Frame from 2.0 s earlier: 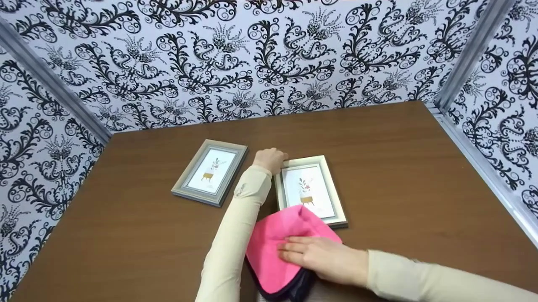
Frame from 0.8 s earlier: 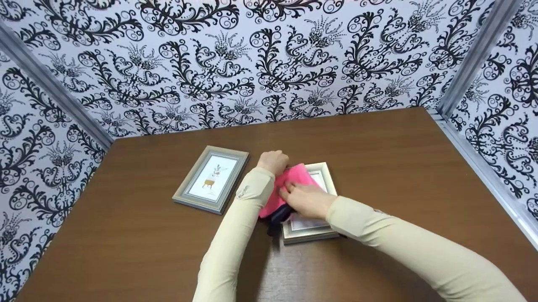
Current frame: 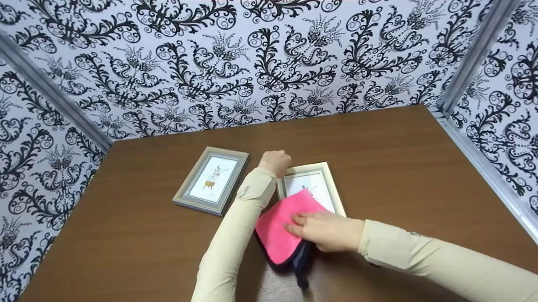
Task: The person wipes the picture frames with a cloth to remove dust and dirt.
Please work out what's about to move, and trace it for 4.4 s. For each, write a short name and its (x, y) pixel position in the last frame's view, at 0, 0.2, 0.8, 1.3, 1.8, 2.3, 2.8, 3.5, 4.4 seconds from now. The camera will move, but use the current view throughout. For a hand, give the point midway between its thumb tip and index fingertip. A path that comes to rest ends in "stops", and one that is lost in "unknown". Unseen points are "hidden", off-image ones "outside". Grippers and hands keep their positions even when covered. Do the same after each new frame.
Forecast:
pink cloth with black trim: (288, 226) (286, 212) (289, 201) (287, 240) (287, 211) (287, 213) (283, 229) (283, 224) (300, 176)
cream picture frame: (314, 189) (318, 187) (318, 192) (313, 198) (316, 195) (314, 194) (313, 197) (318, 193) (317, 208)
left hand: (286, 169) (287, 169) (288, 171) (286, 170) (289, 169) (289, 171) (288, 170) (287, 172) (301, 240)
right hand: (299, 233) (295, 221) (294, 214) (283, 262) (281, 232) (283, 234) (283, 246) (290, 240) (306, 193)

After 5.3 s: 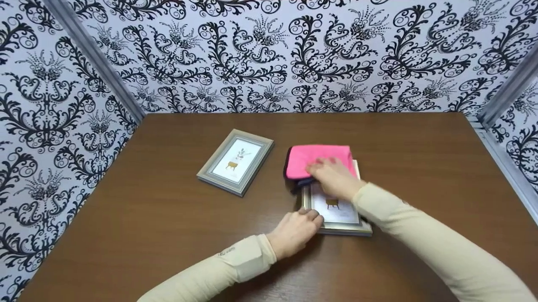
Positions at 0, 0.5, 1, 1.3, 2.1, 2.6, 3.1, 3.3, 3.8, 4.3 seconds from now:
pink cloth with black trim: (318, 163) (322, 166) (320, 163) (320, 151) (300, 170) (313, 152) (311, 173) (311, 177) (353, 154) (388, 153)
cream picture frame: (334, 200) (334, 203) (334, 202) (333, 199) (334, 202) (334, 200) (335, 205) (335, 205) (335, 175) (337, 144)
left hand: (311, 229) (306, 226) (305, 228) (305, 227) (306, 229) (306, 230) (305, 229) (305, 229) (311, 202) (319, 167)
right hand: (315, 177) (318, 185) (322, 178) (315, 163) (301, 191) (310, 165) (312, 193) (318, 194) (365, 156) (404, 156)

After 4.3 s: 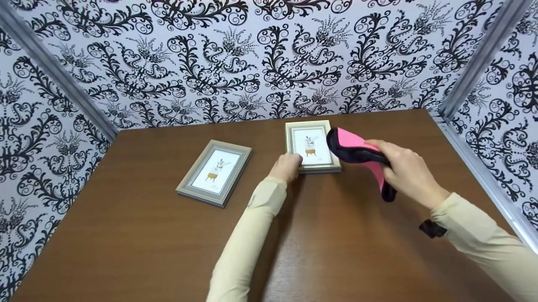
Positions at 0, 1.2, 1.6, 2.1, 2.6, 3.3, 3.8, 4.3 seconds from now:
pink cloth with black trim: (360, 152) (353, 159) (351, 160) (344, 158) (341, 157) (339, 158) (329, 165) (320, 180)
gray picture frame: (215, 172) (218, 171) (220, 174) (228, 179) (240, 188) (278, 217) (308, 236) (314, 237)
left hand: (298, 170) (198, 183) (196, 194) (208, 210) (225, 224) (263, 253) (286, 271) (289, 263)
right hand: (375, 154) (365, 164) (363, 164) (356, 162) (355, 161) (352, 162) (342, 170) (319, 196)

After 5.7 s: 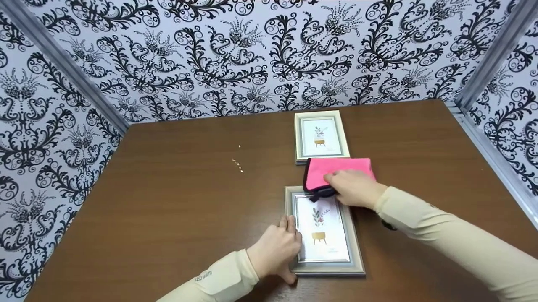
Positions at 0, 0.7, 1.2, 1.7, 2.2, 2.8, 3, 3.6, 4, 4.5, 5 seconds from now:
pink cloth with black trim: (335, 174) (292, 179) (334, 169) (313, 181) (290, 192) (348, 181) (343, 183) (294, 190) (333, 187) (328, 187) (298, 190)
left hand: (295, 258) (295, 257) (296, 259) (296, 259) (294, 265) (296, 257) (297, 257) (293, 267) (296, 260) (295, 262) (296, 269)
right hand: (333, 191) (295, 194) (335, 187) (310, 196) (294, 211) (347, 200) (336, 199) (299, 206) (333, 201) (322, 204) (303, 205)

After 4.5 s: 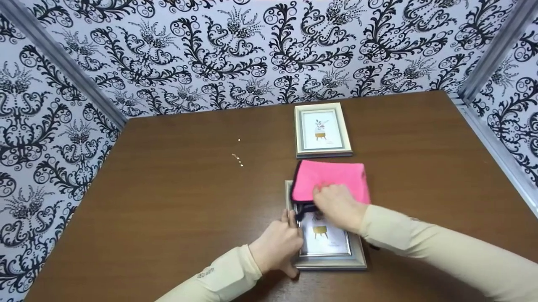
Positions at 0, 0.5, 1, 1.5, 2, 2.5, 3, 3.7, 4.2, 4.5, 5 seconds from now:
pink cloth with black trim: (330, 181) (299, 185) (338, 163) (351, 184) (355, 192) (345, 170) (361, 218) (333, 175) (348, 213) (354, 231) (335, 181)
right hand: (323, 198) (304, 199) (340, 178) (351, 200) (352, 205) (345, 184) (358, 235) (344, 188) (359, 233) (369, 247) (346, 195)

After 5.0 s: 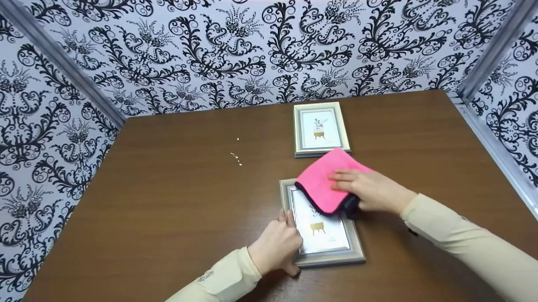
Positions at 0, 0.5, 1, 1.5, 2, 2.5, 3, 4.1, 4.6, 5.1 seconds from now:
pink cloth with black trim: (333, 180) (342, 194) (339, 194) (327, 167) (306, 176) (302, 183) (333, 177) (309, 185) (332, 183) (301, 193)
gray picture frame: (320, 221) (317, 216) (316, 209) (321, 210) (322, 215) (326, 216) (322, 214) (326, 223) (319, 216) (321, 212)
left hand: (295, 257) (295, 252) (299, 250) (304, 250) (302, 250) (304, 249) (305, 242) (308, 247) (309, 244) (304, 248)
right hand: (344, 194) (352, 212) (349, 213) (323, 185) (302, 196) (310, 202) (326, 196) (313, 206) (323, 202) (305, 214)

